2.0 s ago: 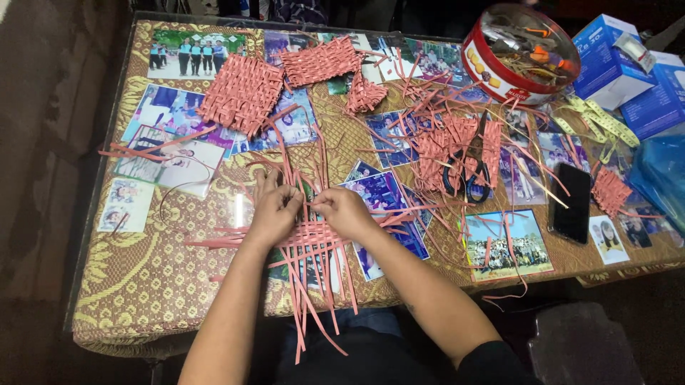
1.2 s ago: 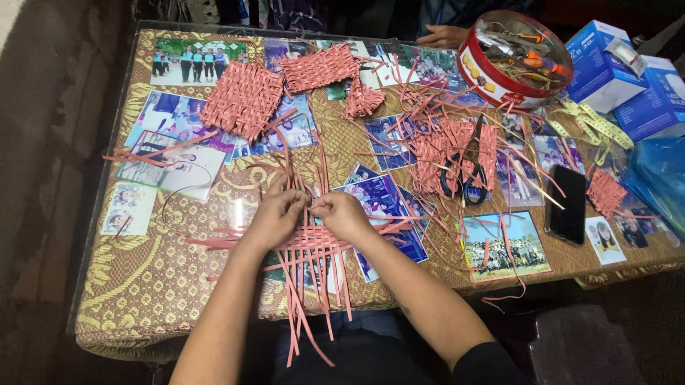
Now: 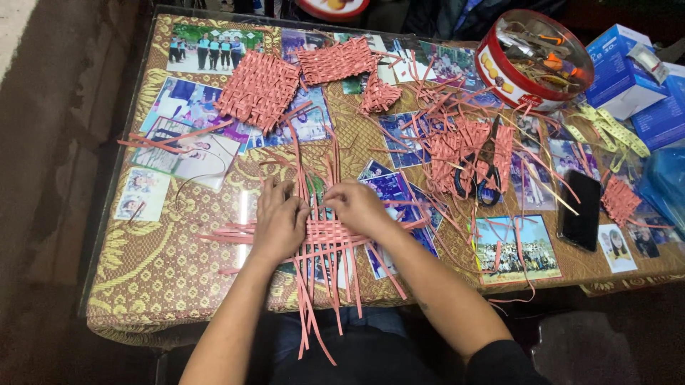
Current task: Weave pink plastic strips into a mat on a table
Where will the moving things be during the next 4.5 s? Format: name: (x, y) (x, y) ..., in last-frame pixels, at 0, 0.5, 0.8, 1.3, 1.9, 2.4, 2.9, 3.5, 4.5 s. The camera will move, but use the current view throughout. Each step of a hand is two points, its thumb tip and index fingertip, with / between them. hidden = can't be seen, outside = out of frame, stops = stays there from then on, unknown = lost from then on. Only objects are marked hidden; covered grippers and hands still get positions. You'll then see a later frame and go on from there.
left hand: (310, 212)/(306, 214) (304, 211)/(301, 214) (299, 208)/(300, 210) (299, 211)/(299, 208) (302, 189)/(294, 175) (305, 185)/(308, 173) (297, 176)/(295, 177) (311, 163)/(301, 166) (299, 197)/(299, 205)
right hand: (327, 206)/(325, 202) (353, 206)/(352, 204) (344, 213)/(348, 215) (311, 219)/(309, 215) (312, 219)/(312, 217) (312, 220)/(314, 218) (313, 220)/(316, 217) (313, 220)/(314, 219) (310, 222)/(308, 219)

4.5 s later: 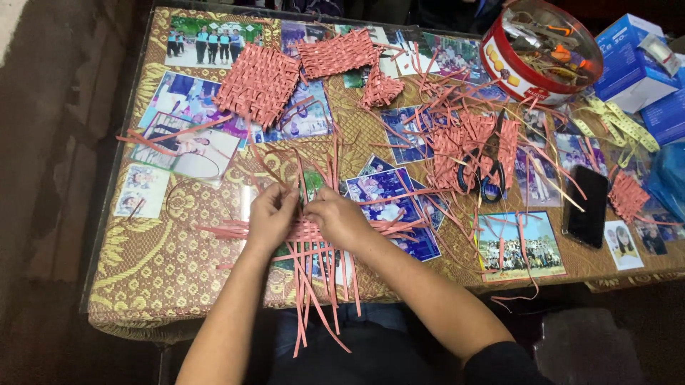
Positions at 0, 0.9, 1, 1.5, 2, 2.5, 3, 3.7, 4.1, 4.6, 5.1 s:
left hand: (296, 193)/(296, 201) (278, 195)/(283, 213) (275, 192)/(281, 212) (269, 205)/(263, 185) (283, 251)/(260, 215) (288, 255)/(274, 210) (298, 253)/(283, 212) (274, 202)/(271, 201) (289, 206)/(292, 201) (289, 208)/(294, 194) (296, 214)/(296, 214)

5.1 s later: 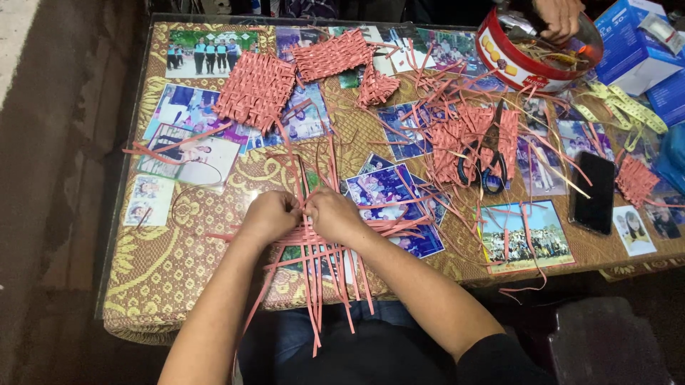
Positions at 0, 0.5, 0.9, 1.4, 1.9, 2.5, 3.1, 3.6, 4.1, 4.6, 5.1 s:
partly woven pink mat with long loose strips: (308, 233) (309, 233) (309, 234) (338, 226) (337, 229) (332, 232) (331, 232) (324, 232) (317, 232) stops
left hand: (298, 213)/(299, 214) (290, 209)/(291, 212) (293, 210)/(291, 209) (307, 222)/(306, 208) (310, 221)/(304, 213) (327, 229)/(302, 216) (327, 229)/(303, 218) (284, 205)/(280, 201) (286, 249)/(278, 254) (303, 266)/(300, 232) (297, 248)/(281, 221)
right hand: (312, 210)/(313, 215) (313, 212)/(314, 214) (313, 215)/(315, 216) (330, 197)/(325, 193) (380, 203)/(379, 205) (363, 208)/(368, 210) (361, 208)/(365, 211) (355, 212)/(357, 214) (324, 237)/(323, 213) (315, 243)/(320, 214) (317, 243)/(321, 215)

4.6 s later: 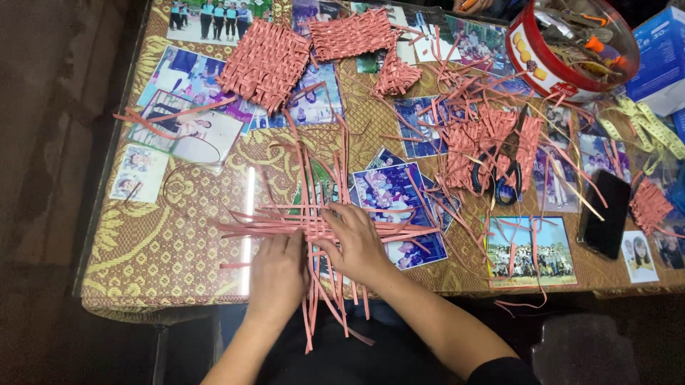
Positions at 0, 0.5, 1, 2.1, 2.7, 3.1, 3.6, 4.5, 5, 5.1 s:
left hand: (298, 263)/(299, 227) (295, 245)/(280, 214) (303, 251)/(285, 211) (313, 253)/(304, 212) (322, 228)/(307, 207) (323, 223)/(316, 197) (328, 224)/(317, 203) (310, 248)/(297, 237) (314, 247)/(291, 231) (312, 248)/(291, 231)
right hand: (315, 242)/(323, 210) (317, 241)/(324, 212) (318, 240)/(324, 210) (318, 239)/(323, 210) (320, 242)/(325, 210) (333, 224)/(335, 201) (335, 220)/(339, 205) (341, 230)/(351, 203) (331, 234)/(339, 210) (329, 235)/(339, 211)

